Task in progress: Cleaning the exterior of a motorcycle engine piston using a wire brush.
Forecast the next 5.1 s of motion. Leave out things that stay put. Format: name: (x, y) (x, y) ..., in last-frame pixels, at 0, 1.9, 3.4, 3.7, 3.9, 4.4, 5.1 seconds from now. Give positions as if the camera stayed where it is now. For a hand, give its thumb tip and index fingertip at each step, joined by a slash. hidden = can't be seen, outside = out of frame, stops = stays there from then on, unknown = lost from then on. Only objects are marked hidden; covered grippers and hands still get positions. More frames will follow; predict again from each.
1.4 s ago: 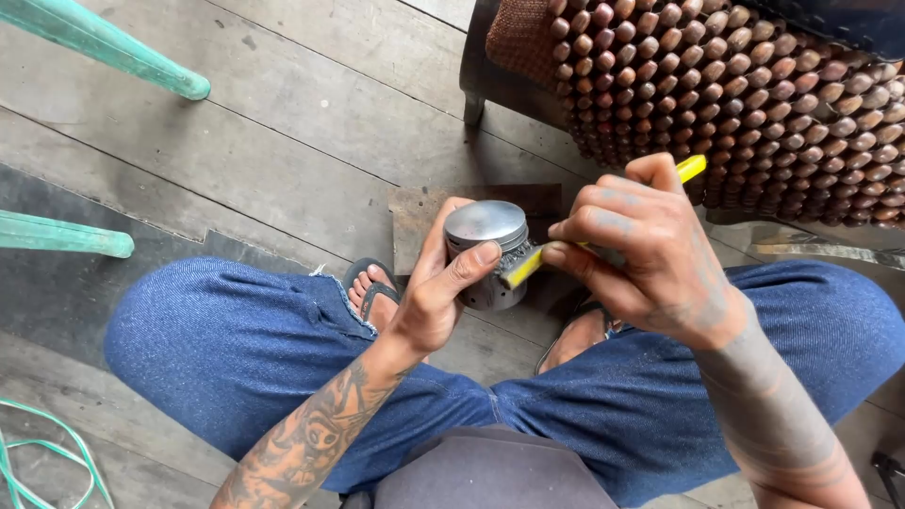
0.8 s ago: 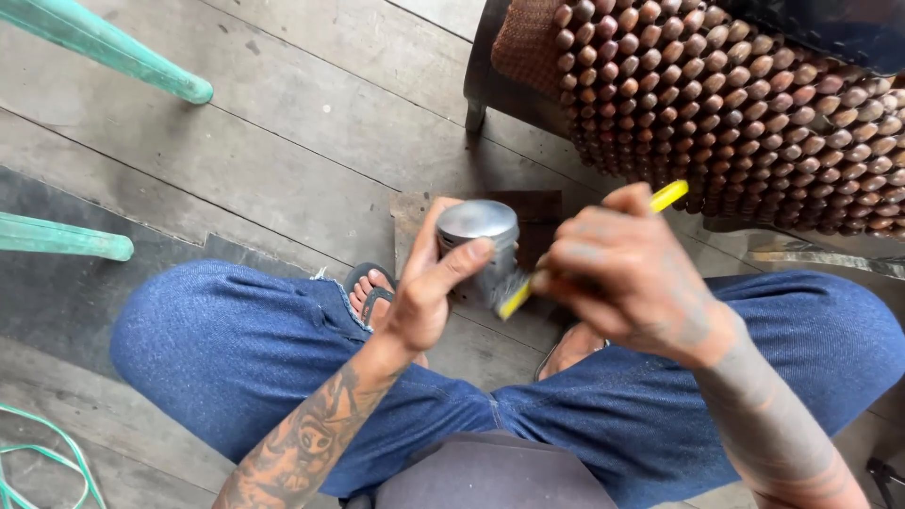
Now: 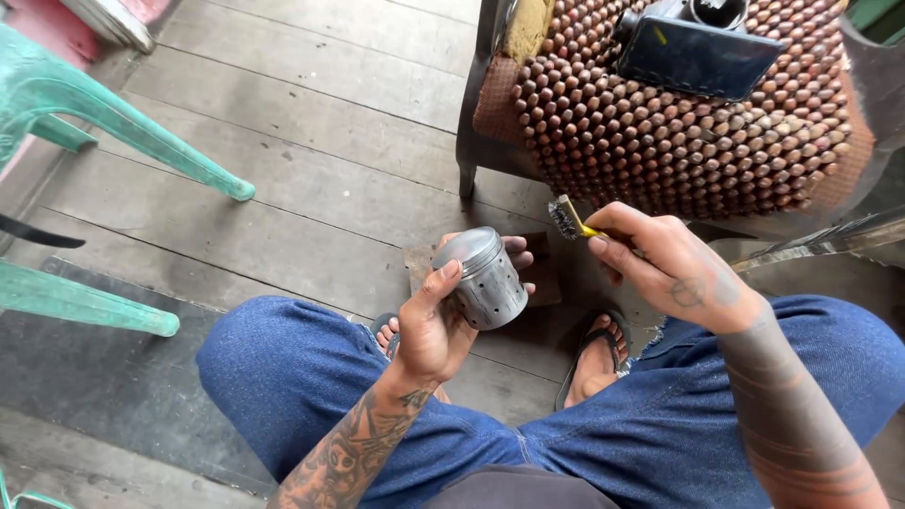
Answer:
silver metal engine piston: (485, 279) (563, 160) (537, 135) (539, 138) (552, 163) (545, 173) (536, 170)
yellow-handled wire brush: (594, 235) (678, 197) (591, 157) (573, 134) (569, 131) (560, 140) (554, 140)
left hand: (454, 266)/(487, 233) (558, 150)/(565, 129) (528, 104)/(548, 98) (532, 102)/(555, 106) (552, 112)/(581, 138) (541, 115)/(573, 153) (527, 114)/(565, 152)
right hand: (598, 246)/(589, 244) (714, 233)/(704, 154) (607, 182)/(581, 123) (615, 181)/(581, 123) (636, 165)/(578, 118) (629, 176)/(568, 133) (626, 179)/(563, 131)

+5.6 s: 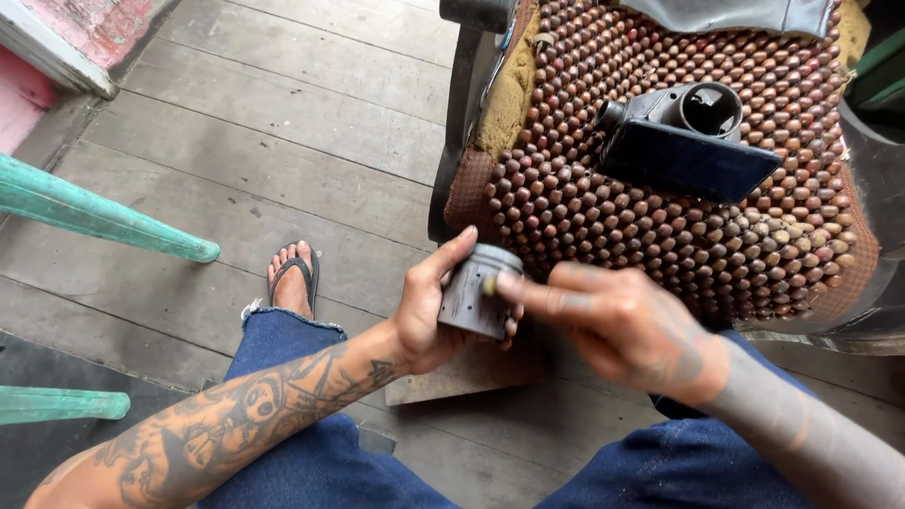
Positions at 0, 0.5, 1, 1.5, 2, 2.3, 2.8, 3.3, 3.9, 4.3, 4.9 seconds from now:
silver metal engine piston: (479, 293) (485, 302) (488, 302) (453, 282) (455, 304) (449, 316) (443, 334) (451, 390) (471, 424) (452, 366) (458, 348)
yellow-handled wire brush: (492, 286) (478, 316) (480, 312) (554, 339) (528, 305) (485, 302) (452, 324) (462, 392) (584, 485) (577, 381) (518, 388)
left hand: (464, 230)/(515, 268) (473, 238)/(520, 276) (476, 243)/(518, 279) (431, 221)/(487, 257) (438, 251)/(482, 282) (435, 260)/(479, 287) (424, 283)/(471, 308) (430, 338)/(471, 363) (444, 390)/(485, 373) (427, 336)/(463, 329) (444, 334)/(461, 323)
right hand: (577, 324)/(500, 285) (559, 348)/(480, 319) (566, 342)/(491, 314) (603, 355)/(550, 325) (570, 328)/(510, 283) (557, 326)/(485, 288) (533, 341)/(460, 314) (535, 415)/(464, 389) (591, 493)/(578, 424) (580, 364)/(578, 324) (517, 405)/(506, 365)

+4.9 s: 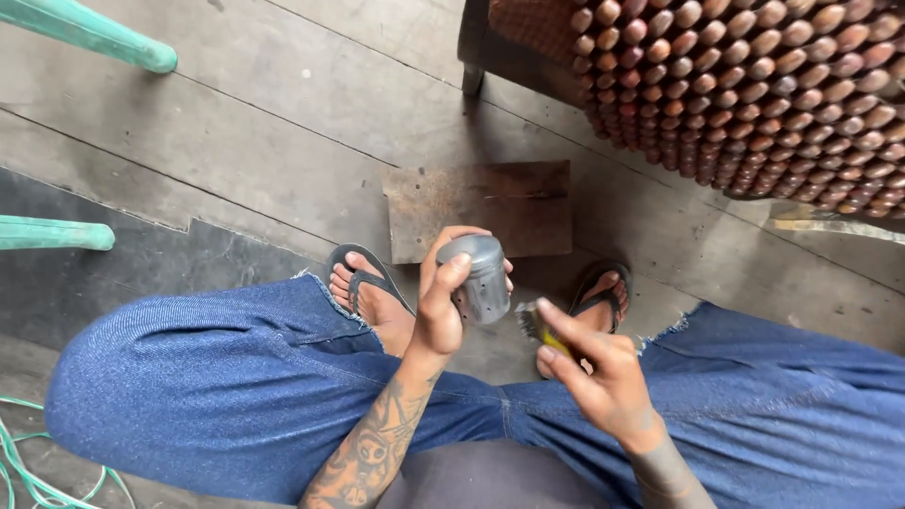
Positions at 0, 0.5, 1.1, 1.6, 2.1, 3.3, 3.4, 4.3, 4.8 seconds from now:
silver metal engine piston: (478, 279) (478, 280) (476, 293) (475, 289) (444, 285) (458, 284) (456, 282) (444, 276) (442, 277)
yellow-handled wire brush: (552, 339) (535, 333) (532, 331) (519, 320) (515, 367) (557, 266) (537, 280) (483, 294) (484, 281)
left hand: (460, 261)/(486, 235) (470, 268)/(487, 238) (467, 281)/(482, 257) (472, 284)/(478, 251) (415, 270)/(446, 238) (409, 274)/(429, 245) (410, 276)/(433, 256) (414, 288)/(425, 262) (410, 288)/(421, 261)
right hand: (545, 358)/(540, 306) (534, 341)/(518, 295) (535, 342)/(517, 296) (531, 338)/(513, 291) (526, 386)/(502, 348) (560, 279)/(554, 262) (542, 296)/(532, 276) (489, 310)/(482, 306) (487, 297)/(481, 289)

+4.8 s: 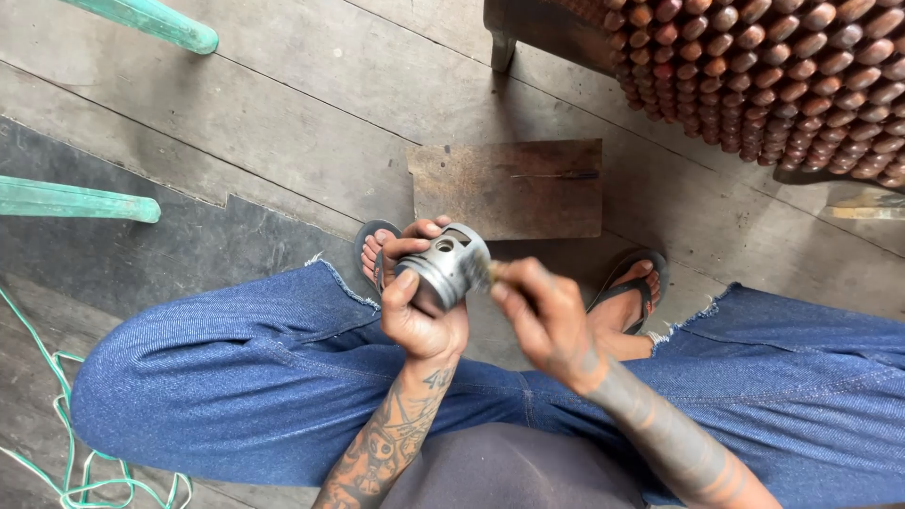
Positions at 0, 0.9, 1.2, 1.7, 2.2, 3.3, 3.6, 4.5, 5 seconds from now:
silver metal engine piston: (445, 267) (437, 261) (444, 267) (489, 278) (503, 284) (480, 282) stops
yellow-handled wire brush: (489, 271) (477, 288) (565, 264) (547, 302) (575, 283) (509, 276) (522, 257) (518, 255) (509, 251)
left hand: (412, 278)/(424, 251) (382, 261)/(406, 238) (386, 252)/(416, 223) (435, 286)/(466, 234) (468, 293)/(484, 204) (455, 257)/(481, 225) stops
right hand: (492, 287)/(487, 280) (483, 302)/(482, 294) (580, 236)/(571, 221) (542, 290)/(525, 259) (551, 283)/(534, 265) (534, 296)/(507, 266) (540, 281)/(518, 250) (540, 273)/(517, 243) (541, 272)/(510, 239)

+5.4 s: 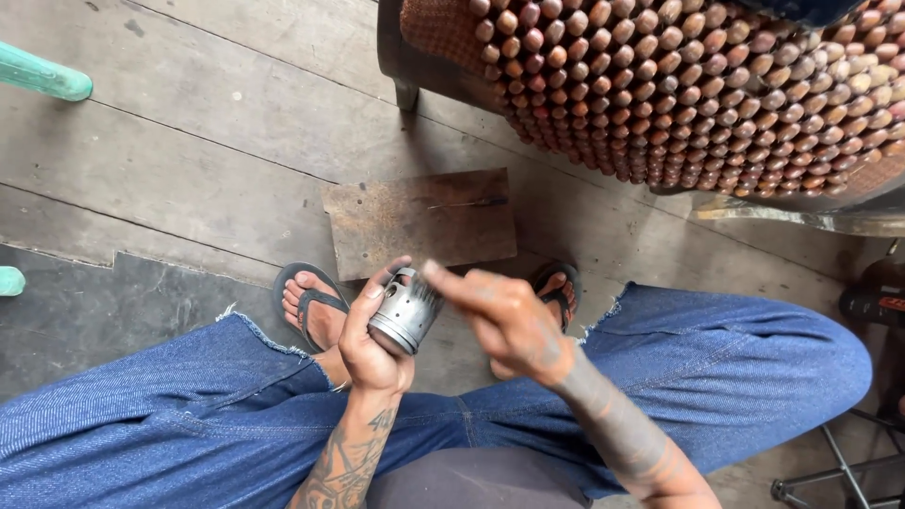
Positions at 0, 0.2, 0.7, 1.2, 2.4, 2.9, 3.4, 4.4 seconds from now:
yellow-handled wire brush: (427, 283) (414, 291) (426, 285) (422, 294) (417, 291) (427, 277) (417, 295) (411, 307)
left hand: (380, 290)/(403, 256) (371, 290)/(395, 255) (376, 287)/(401, 257) (374, 289)/(400, 255) (373, 293)/(390, 256) (381, 295)/(394, 257) (369, 297)/(388, 256) (367, 297)/(385, 258)
right hand: (459, 299)/(425, 269) (452, 311)/(415, 286) (450, 297)/(424, 270) (450, 311)/(421, 280) (454, 303)/(416, 281) (454, 290)/(425, 263) (455, 310)/(415, 288) (456, 317)/(412, 300)

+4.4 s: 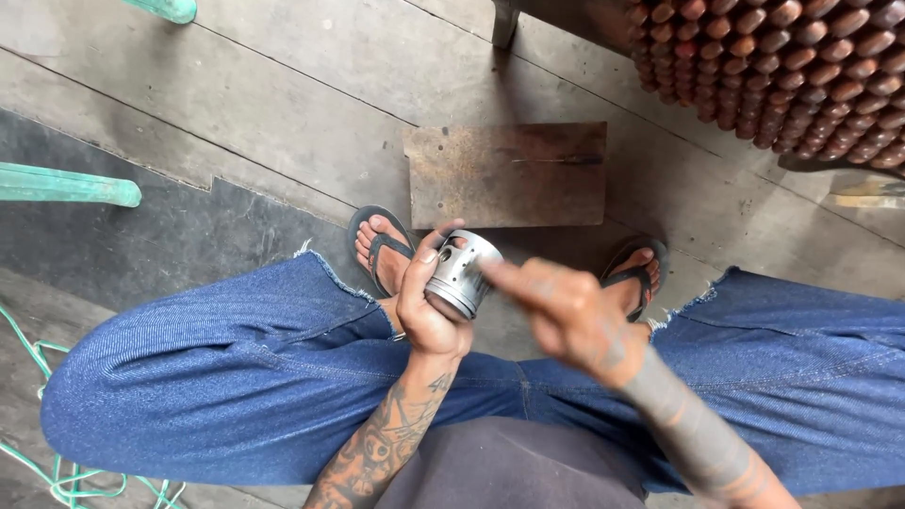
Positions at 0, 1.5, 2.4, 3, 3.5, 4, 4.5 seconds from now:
silver metal engine piston: (462, 274) (476, 330) (485, 295) (479, 283) (478, 277) (469, 271) (465, 273)
yellow-handled wire brush: (481, 273) (624, 227) (539, 280) (508, 276) (515, 258) (497, 278) (492, 269)
left hand: (434, 256)/(456, 216) (406, 302)/(486, 259) (445, 275)/(486, 233) (445, 266)/(478, 225) (446, 258)/(466, 222) (437, 248)/(457, 215) (429, 244)/(455, 215)
right hand: (528, 288)/(482, 265) (637, 249)/(624, 194) (569, 325)/(538, 265) (544, 304)/(512, 262) (553, 282)/(517, 244) (524, 301)/(492, 267) (529, 288)/(492, 260)

